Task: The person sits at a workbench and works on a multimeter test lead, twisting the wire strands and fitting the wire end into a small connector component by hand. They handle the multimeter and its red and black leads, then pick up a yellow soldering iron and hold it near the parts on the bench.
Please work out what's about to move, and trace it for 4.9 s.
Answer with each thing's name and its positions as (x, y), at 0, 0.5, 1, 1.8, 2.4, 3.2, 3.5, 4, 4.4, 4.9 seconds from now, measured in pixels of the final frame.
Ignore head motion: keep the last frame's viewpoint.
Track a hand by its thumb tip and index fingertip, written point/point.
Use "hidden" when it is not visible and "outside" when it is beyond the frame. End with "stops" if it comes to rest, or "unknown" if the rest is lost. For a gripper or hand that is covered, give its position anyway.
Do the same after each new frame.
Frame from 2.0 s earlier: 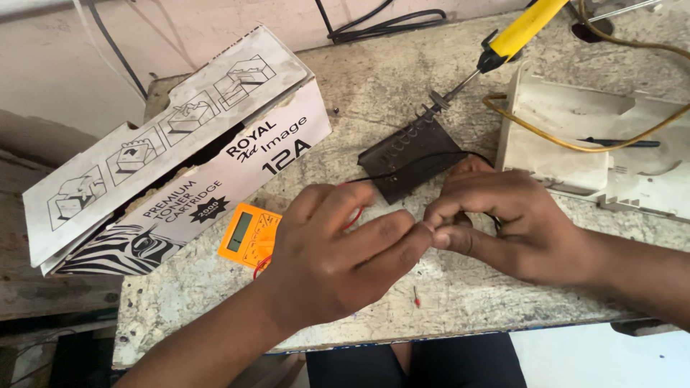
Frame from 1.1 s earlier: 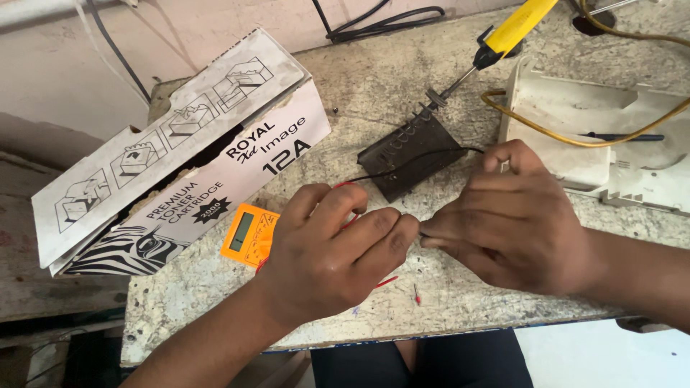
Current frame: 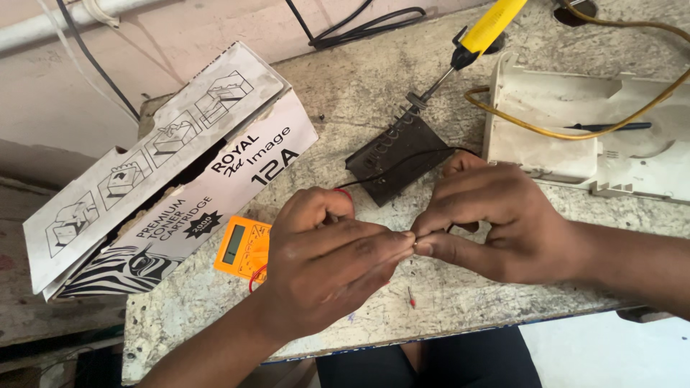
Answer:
yellow soldering iron: (474, 43) (474, 43) (474, 43) (474, 43) (474, 43) (534, 11) (552, 5) outside (538, 46) (512, 70)
black test lead wire: (453, 149) (450, 148) (449, 149) (451, 150) (458, 193) (450, 193) (452, 189) (452, 189) (458, 186) (461, 185)
small metal connector: (414, 242) (411, 238) (411, 231) (417, 254) (386, 222) (383, 204) (382, 203) (381, 207) hidden hidden
left hand: (408, 257)/(409, 236) (399, 244)/(401, 231) (403, 244)/(398, 229) (401, 263)/(408, 257) (385, 220)/(366, 228) (377, 206)/(364, 200) (365, 202)/(364, 193) (375, 206)/(366, 201) (384, 220)/(372, 220) (375, 226)/(376, 220)
right hand: (421, 255)/(421, 247) (420, 261)/(418, 245) (419, 253)/(413, 237) (421, 259)/(427, 252) (446, 160)/(454, 159) (569, 7)/(540, 21) (587, 1)/(559, 7) (584, 5)/(561, 0) (563, 39)/(545, 28) (536, 60)/(512, 55)

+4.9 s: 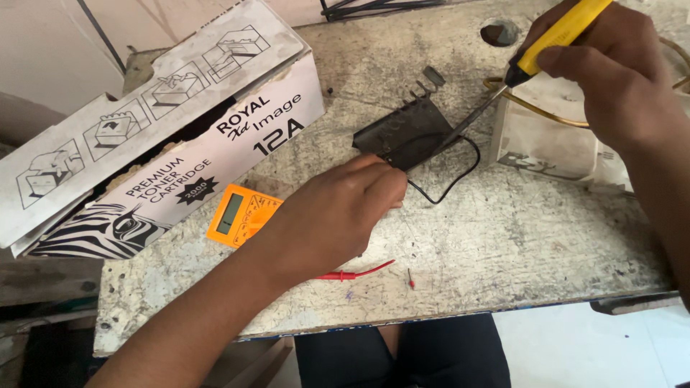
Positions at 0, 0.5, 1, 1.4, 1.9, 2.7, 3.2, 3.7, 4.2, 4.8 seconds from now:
yellow soldering iron: (532, 61) (550, 49) (513, 155) (493, 176) (533, 148) (496, 194) (482, 212) (467, 221) (546, 171) (492, 186)
black test lead wire: (471, 170) (472, 169) (460, 165) (460, 167) (456, 161) (460, 167) stops
left hand: (380, 206)/(382, 200) (387, 199)/(381, 194) (347, 161)/(353, 153) (349, 159)/(356, 149) (370, 159)/(356, 150) (363, 161)/(357, 152) stops
right hand: (553, 55)/(529, 48) (569, 51)/(555, 45) (524, 148)/(517, 134) (513, 184)/(500, 159) (529, 149)/(509, 142) (515, 204)/(501, 183) (515, 209)/(501, 186) (498, 225)/(482, 198) (550, 171)/(544, 149) (522, 175)/(512, 148)

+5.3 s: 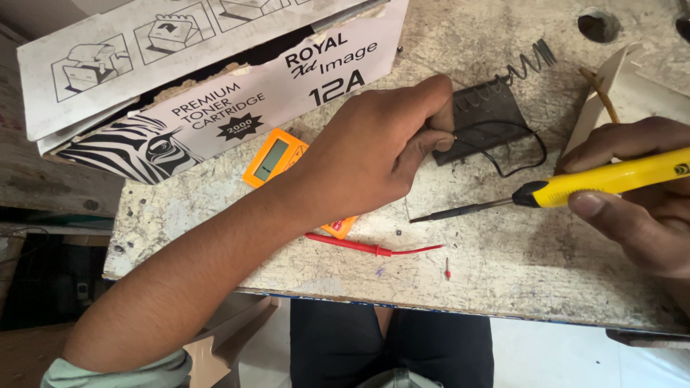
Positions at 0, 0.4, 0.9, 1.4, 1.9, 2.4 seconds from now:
yellow soldering iron: (553, 192) (551, 192) (548, 193) (544, 180) (553, 169) (544, 166)
black test lead wire: (542, 162) (543, 161) (542, 162) (544, 159) (544, 151) (542, 141)
right hand: (581, 182)/(577, 157) (579, 183)/(574, 160) (573, 184)/(571, 159) (561, 170)/(564, 145) (575, 164)/(577, 142) (566, 162)/(564, 145)

